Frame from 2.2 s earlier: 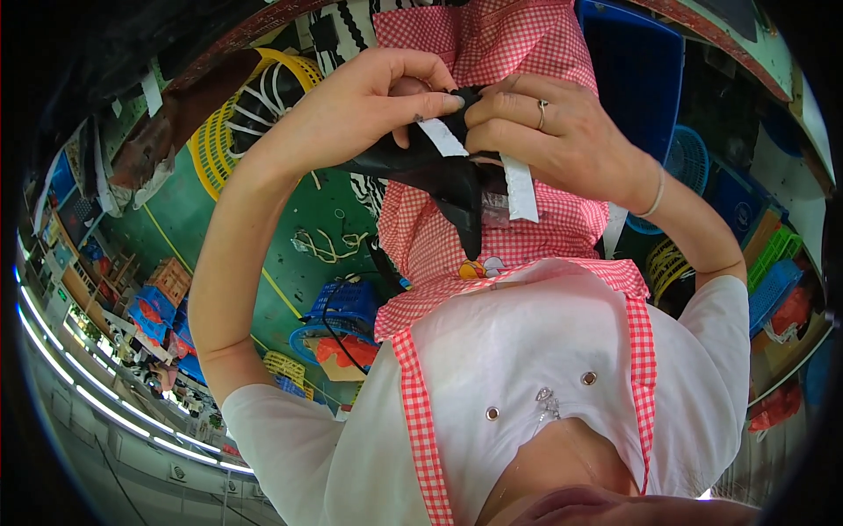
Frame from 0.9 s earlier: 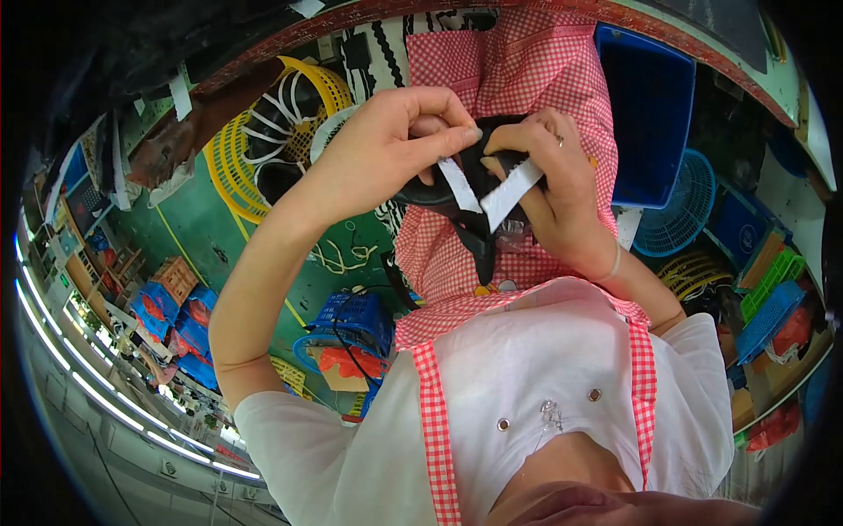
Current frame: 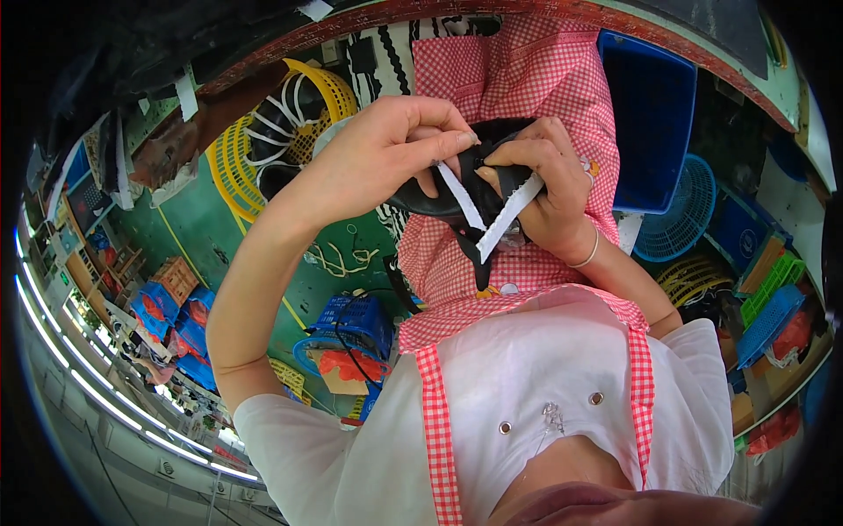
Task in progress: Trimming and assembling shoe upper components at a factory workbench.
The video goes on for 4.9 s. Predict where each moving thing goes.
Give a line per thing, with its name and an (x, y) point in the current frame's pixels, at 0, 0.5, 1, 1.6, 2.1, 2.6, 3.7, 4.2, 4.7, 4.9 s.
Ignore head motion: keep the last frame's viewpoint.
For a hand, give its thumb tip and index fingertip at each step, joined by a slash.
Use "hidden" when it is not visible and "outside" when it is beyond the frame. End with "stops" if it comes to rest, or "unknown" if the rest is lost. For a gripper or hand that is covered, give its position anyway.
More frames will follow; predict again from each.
black boot upper with white trim: (474, 187) (474, 188) (467, 190) (473, 169) (449, 141) (461, 121) (436, 169) (386, 116) (491, 172) (513, 167)
left hand: (474, 142)/(470, 155) (473, 142)/(469, 158) (465, 162)/(458, 163) (462, 180)/(455, 162) (452, 162)/(463, 164) (477, 205)/(480, 196) (305, 184)/(365, 121) (321, 196)/(328, 95) (450, 115)/(513, 99) (502, 89)/(550, 79)
right hand: (479, 179)/(497, 157) (472, 183)/(492, 160) (490, 204)/(495, 192) (504, 192)/(520, 182) (468, 176)/(487, 153) (540, 102)/(546, 93) (522, 169)/(542, 115) (662, 63)/(668, 47) unknown

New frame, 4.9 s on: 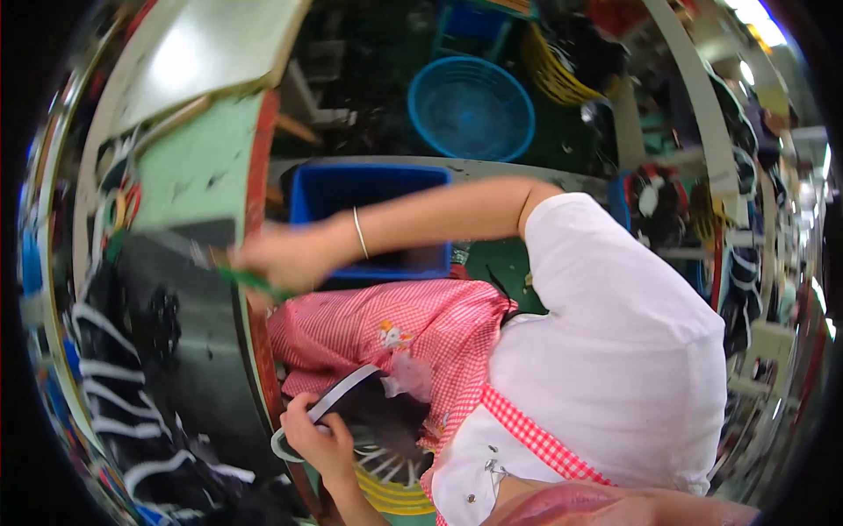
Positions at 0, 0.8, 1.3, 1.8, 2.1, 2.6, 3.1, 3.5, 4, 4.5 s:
black boot upper with white trim: (369, 412) (361, 405) (363, 434) (365, 438) (381, 437) (403, 479) (414, 498) (416, 494) (385, 455) outside
green and yellow scissors: (221, 260) (301, 366) (281, 407) (299, 403) (325, 409) (282, 448) (353, 436) (364, 423) (220, 241) (207, 174)
left hand: (323, 417)/(312, 398) (311, 423)/(300, 412) (349, 430)/(341, 429) (345, 422)/(332, 420) (342, 408)/(330, 404) (366, 443)/(375, 439) (371, 459)/(370, 441) (377, 454)/(379, 443) (402, 447)/(384, 447) outside
right hand: (259, 305)/(252, 286) (332, 397)/(316, 382) (327, 397)/(318, 379) (349, 401)/(321, 388) (360, 398)/(335, 394) (333, 434)/(321, 420) (397, 424)/(370, 387) (406, 419)/(382, 384) (240, 247)/(249, 217) (168, 190)/(158, 161)

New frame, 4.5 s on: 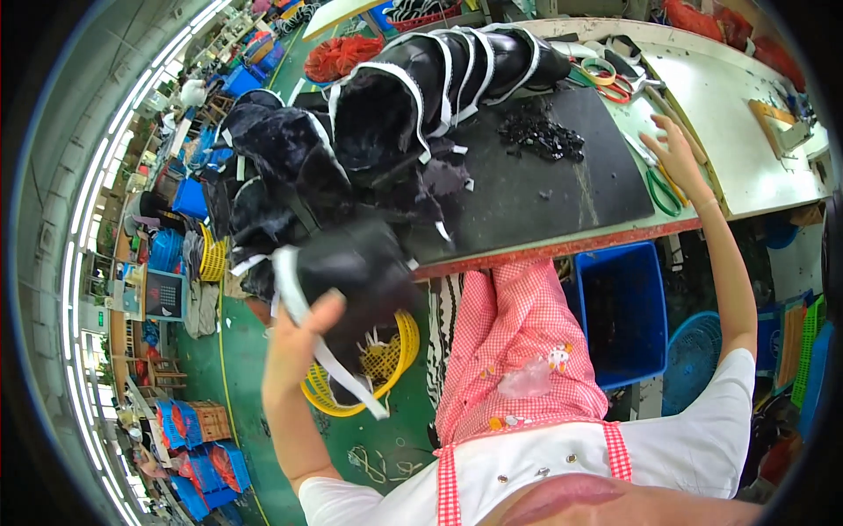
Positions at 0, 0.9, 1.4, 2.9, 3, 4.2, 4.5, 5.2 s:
black boot upper with white trim: (345, 289) (406, 165) (254, 450) (339, 390) stops
nested stack of black boot uppers: (435, 85) (475, 96) (240, 389) (316, 357) stops
bundle of fur-lined black uppers: (375, 197) (375, 197) (375, 197) (375, 197) (375, 197) (388, 148) (400, 158) (278, 196)
left hand: (349, 296)/(343, 276) (438, 93)/(438, 79) (256, 454)/(257, 441) (316, 362)/(335, 364) (316, 352)/(334, 353) (360, 175)/(328, 164) (384, 156)/(373, 156) (349, 233)/(337, 226)
right hand: (640, 135)/(650, 116) (549, 4)/(545, 1) (240, 286)/(230, 277) (409, 148)/(422, 149) (414, 127)/(427, 120) (454, 118)/(454, 88) (453, 124)/(456, 83) (366, 189)/(348, 149)

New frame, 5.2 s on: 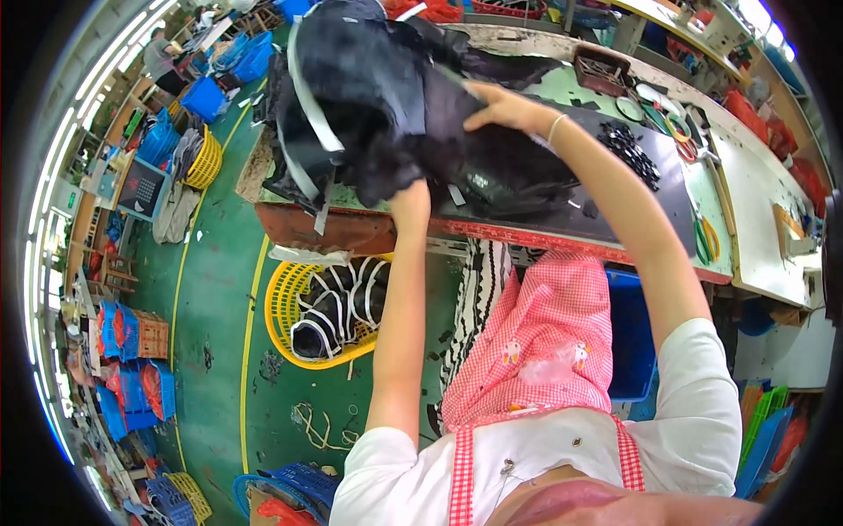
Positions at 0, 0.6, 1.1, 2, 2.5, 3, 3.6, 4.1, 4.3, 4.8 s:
bundle of fur-lined black uppers: (362, 99) (338, 117) (357, 108) stops
open fur-lined boot upper: (507, 164) (439, 115) (496, 287) (538, 338) (555, 337) (551, 340) (554, 336) (551, 335) (549, 339) (551, 344)
small black zipper slider: hidden hidden hidden hidden hidden hidden hidden hidden (580, 275) (565, 307)
left hand: (416, 169)/(404, 157) (392, 159)/(372, 143) (509, 330)/(509, 312) (518, 299)/(524, 281) (536, 314)/(544, 309) (548, 321)/(568, 300) (549, 317)/(561, 300) (550, 305)/(562, 288) stops
right hand: (466, 132)/(453, 87) (440, 111)/(431, 88) (595, 282)/(579, 217) (533, 353)/(538, 317) (534, 327)/(523, 330) (578, 324)/(580, 327) (603, 162)/(600, 161) (596, 181)/(596, 178) (587, 282)/(578, 274) (565, 314)/(557, 308)

